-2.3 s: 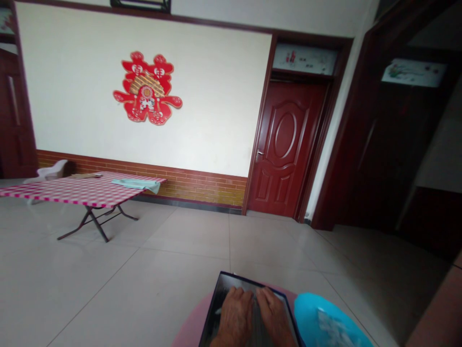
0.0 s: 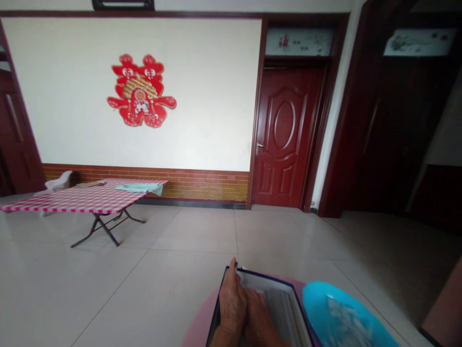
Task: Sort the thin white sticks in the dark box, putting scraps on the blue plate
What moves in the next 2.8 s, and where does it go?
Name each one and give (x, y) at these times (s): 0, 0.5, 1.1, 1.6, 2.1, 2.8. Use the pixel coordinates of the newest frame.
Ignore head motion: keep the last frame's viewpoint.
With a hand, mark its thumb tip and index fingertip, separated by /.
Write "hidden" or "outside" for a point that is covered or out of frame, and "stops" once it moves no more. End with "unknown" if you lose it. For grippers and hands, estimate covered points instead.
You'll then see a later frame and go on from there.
translucent white stick: (235, 266) (234, 265) (253, 273) (250, 274) (252, 278) (257, 280)
left hand: (235, 278)/(234, 260) (234, 275)/(233, 260) (249, 283)/(251, 272) (251, 285)/(252, 273) (252, 288)/(254, 277) (253, 289)/(257, 276)
right hand: (238, 310)/(230, 292) (244, 307)/(234, 302) (266, 279)/(257, 273) (355, 321)/(342, 315) (351, 322)/(344, 318) (271, 270)/(269, 268)

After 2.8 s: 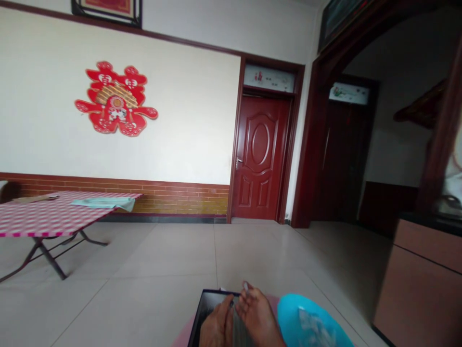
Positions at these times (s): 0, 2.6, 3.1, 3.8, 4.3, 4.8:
translucent white stick: (234, 301) (236, 316) (248, 308) (242, 303) stops
left hand: (229, 312)/(234, 297) (228, 317)/(231, 316) (246, 330)/(252, 302) (234, 317)/(241, 299) (233, 317)/(238, 299) (238, 306)/(241, 327)

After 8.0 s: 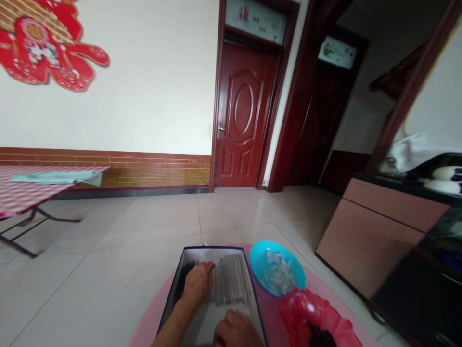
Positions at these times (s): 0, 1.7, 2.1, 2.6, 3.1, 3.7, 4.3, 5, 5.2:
translucent white stick: hidden hidden hidden hidden hidden (205, 249) (194, 243) (197, 243) (209, 248)
thin black refill rod: hidden hidden hidden hidden hidden hidden hidden (213, 264) (228, 243)
left hand: (209, 266)/(214, 264) (196, 252)/(200, 245) (203, 259)/(206, 254) (205, 264)/(208, 260) (205, 262)/(209, 259) (204, 249)/(209, 254) (194, 246)/(196, 241) (197, 245)/(201, 239) (209, 250)/(213, 243)

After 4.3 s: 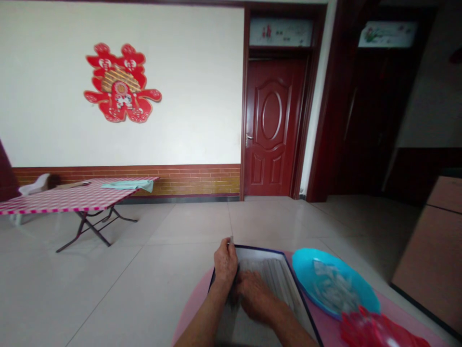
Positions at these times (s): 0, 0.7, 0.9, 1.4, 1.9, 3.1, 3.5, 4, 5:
translucent white stick: (230, 241) (234, 240) (246, 247) (252, 250) (260, 253) (258, 250) (253, 251) (250, 249) (253, 251)
thin black refill rod: hidden (252, 261) (266, 242) (268, 246) (272, 248) hidden hidden hidden hidden
left hand: (230, 243)/(232, 239) (233, 242)/(237, 238) (246, 248)/(249, 243) (249, 255)/(255, 248) (252, 257)/(259, 251) (253, 254)/(257, 246) (248, 253)/(251, 242) (248, 253)/(251, 244) (252, 254)/(255, 249)
right hand: (244, 297)/(232, 303) (253, 252)/(251, 252) (286, 238)/(287, 239) (291, 239)/(292, 240) (288, 239)/(290, 240) (263, 248)/(257, 249) (257, 256)/(251, 243) (285, 245)/(276, 239) (319, 257)/(316, 260)

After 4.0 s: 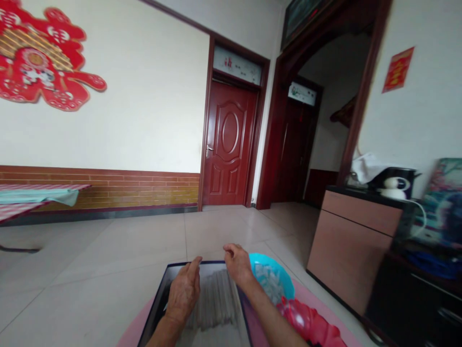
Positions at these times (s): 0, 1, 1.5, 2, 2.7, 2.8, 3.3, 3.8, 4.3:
translucent white stick: (198, 264) (201, 265) (200, 263) (205, 265) stops
small translucent sleeve: hidden (254, 258) (208, 265) (209, 266) (210, 269) (209, 270) hidden hidden hidden
left hand: (196, 269)/(200, 258) (199, 269)/(203, 263) (196, 268)/(200, 259) (199, 271)/(205, 263) (201, 275)/(209, 267) stops
right hand: (231, 254)/(224, 249) (258, 260)/(255, 263) (213, 260)/(209, 258) (213, 263)/(208, 259) (214, 262)/(208, 264) stops

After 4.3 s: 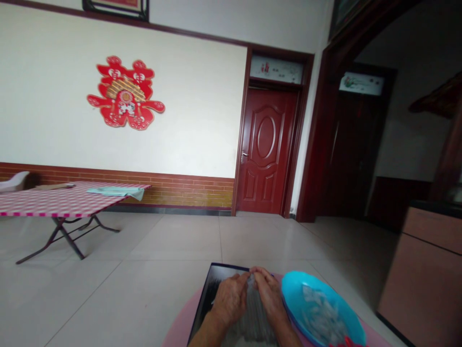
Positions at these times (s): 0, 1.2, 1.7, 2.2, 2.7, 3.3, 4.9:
translucent white stick: (250, 277) (241, 267) (248, 280) (249, 282) (246, 278) (244, 273) (243, 272)
left hand: (246, 284)/(254, 273) (242, 270)/(245, 260) (246, 287)/(253, 278) (246, 289)/(254, 279) (246, 281)/(251, 274) (242, 276)/(248, 267) (237, 275)/(241, 269)
right hand: (257, 273)/(251, 271) (317, 307)/(311, 307) (359, 343)/(353, 346) outside (292, 286)/(288, 289) (248, 267)/(247, 264) (247, 268)/(243, 268)

